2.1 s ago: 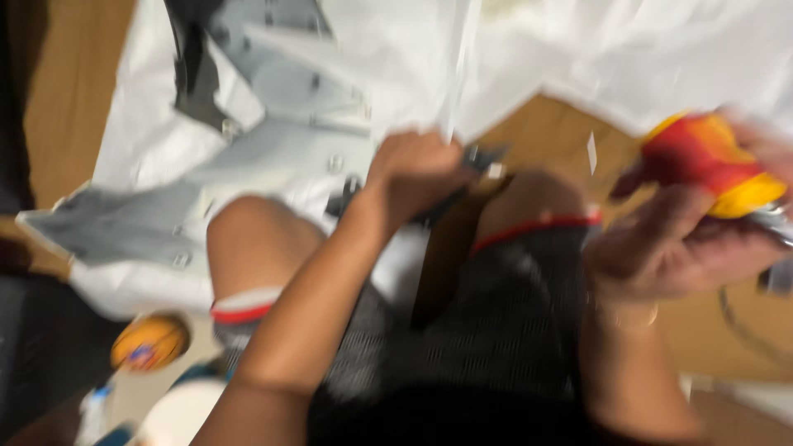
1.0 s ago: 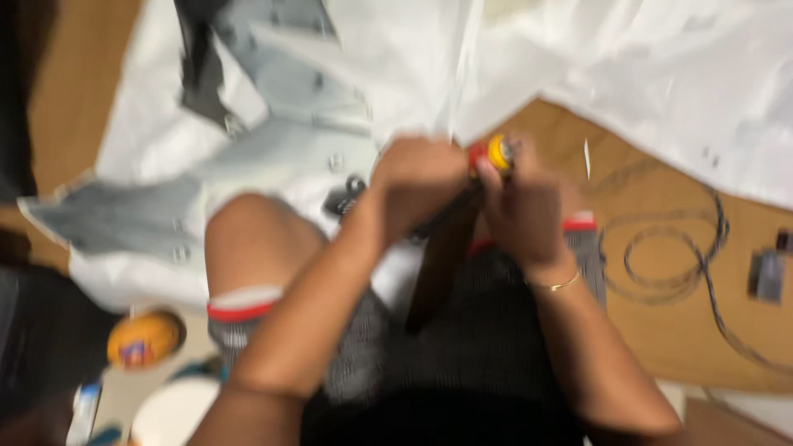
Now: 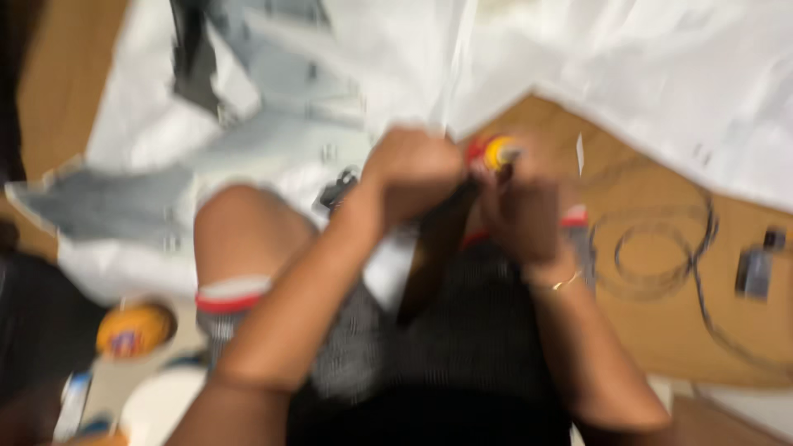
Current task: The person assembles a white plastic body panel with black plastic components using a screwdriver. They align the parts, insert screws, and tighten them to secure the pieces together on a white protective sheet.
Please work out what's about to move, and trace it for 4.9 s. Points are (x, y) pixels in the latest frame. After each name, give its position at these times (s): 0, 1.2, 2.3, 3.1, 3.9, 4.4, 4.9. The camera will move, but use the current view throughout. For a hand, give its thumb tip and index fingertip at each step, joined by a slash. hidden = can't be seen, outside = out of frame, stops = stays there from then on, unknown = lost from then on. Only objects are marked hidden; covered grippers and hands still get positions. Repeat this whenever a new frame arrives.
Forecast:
black carbon-pattern plastic piece: (440, 206) (534, 167) (495, 156) (483, 108) (322, 149) (188, 212) (137, 313)
red and yellow stubby screwdriver: (494, 154) (627, 196) (636, 213) (471, 203) (490, 154) stops
thin metal screwdriver bit: (580, 152) (580, 152) (580, 152) (580, 152) (576, 153) (465, 119) outside
left hand: (480, 180)/(448, 175) (499, 184)/(485, 178) (569, 211)/(559, 183) (456, 160)/(458, 141) (247, 126)/(262, 128) (119, 154)/(115, 195) (27, 266)/(65, 288)
right hand: (491, 158)/(509, 152) (543, 176)/(582, 158) (580, 186)/(617, 168) (460, 194)/(466, 163) (577, 184)/(577, 176) (468, 104)/(470, 104) outside

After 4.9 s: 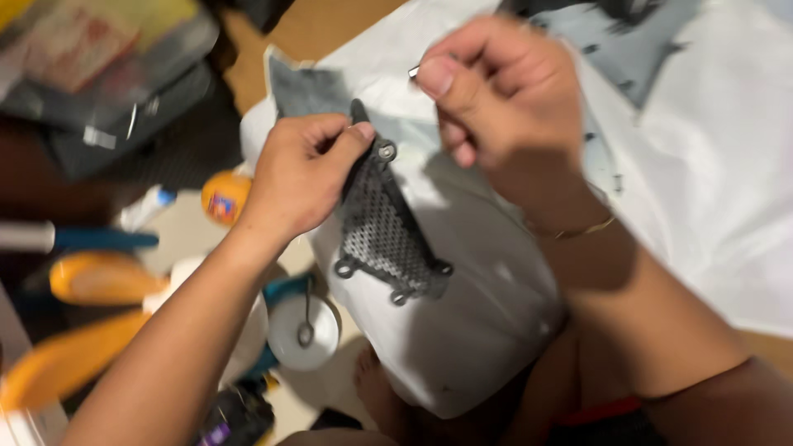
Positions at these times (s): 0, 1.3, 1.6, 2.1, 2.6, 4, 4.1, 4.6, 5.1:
black carbon-pattern plastic piece: (382, 223) (396, 254) (390, 245) (424, 247) (439, 219) (408, 198) (407, 200) (386, 242) (396, 203)
thin metal screwdriver bit: (415, 73) hidden (387, 185) hidden hidden (412, 177) (411, 179) (398, 176) (425, 139)
left hand: (367, 131)/(359, 161) (394, 153)/(372, 171) (382, 121)/(367, 177) (364, 123)/(368, 182) (334, 97)/(366, 143) (428, 205)/(400, 156) (424, 208)/(400, 161) (392, 190)/(385, 177) (405, 213)/(382, 181)
right hand: (442, 71)/(435, 88) (409, 177)/(412, 192) (400, 179)/(396, 193) (390, 195)/(391, 195) (426, 198)/(400, 216) (428, 165)/(426, 187) (428, 167)/(426, 187) (409, 173)/(415, 182) (414, 152)/(415, 135)

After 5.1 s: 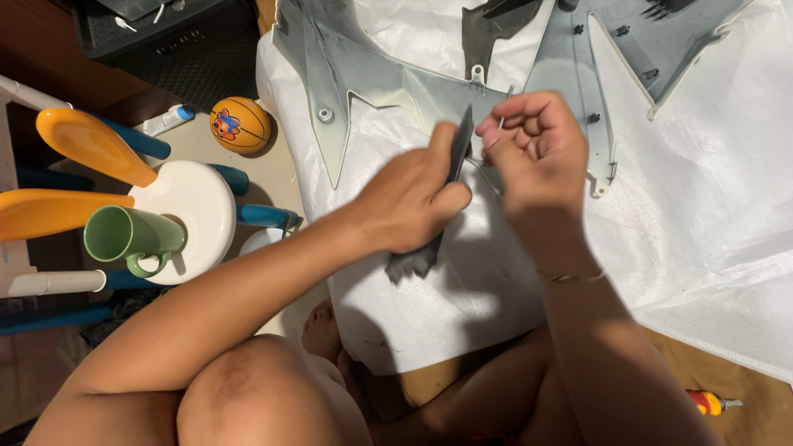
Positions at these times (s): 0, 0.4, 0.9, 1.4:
black carbon-pattern plastic piece: (450, 180) (404, 217) (395, 204) (414, 188)
thin metal screwdriver bit: (506, 109) (434, 144) (425, 158) hidden
left hand: (456, 191)/(443, 155) (436, 144)/(435, 179) (427, 129)/(454, 152) (435, 135)/(455, 109)
right hand: (485, 130)/(491, 114) (454, 158)/(456, 144) (448, 163)/(450, 151) (440, 165)/(448, 149)

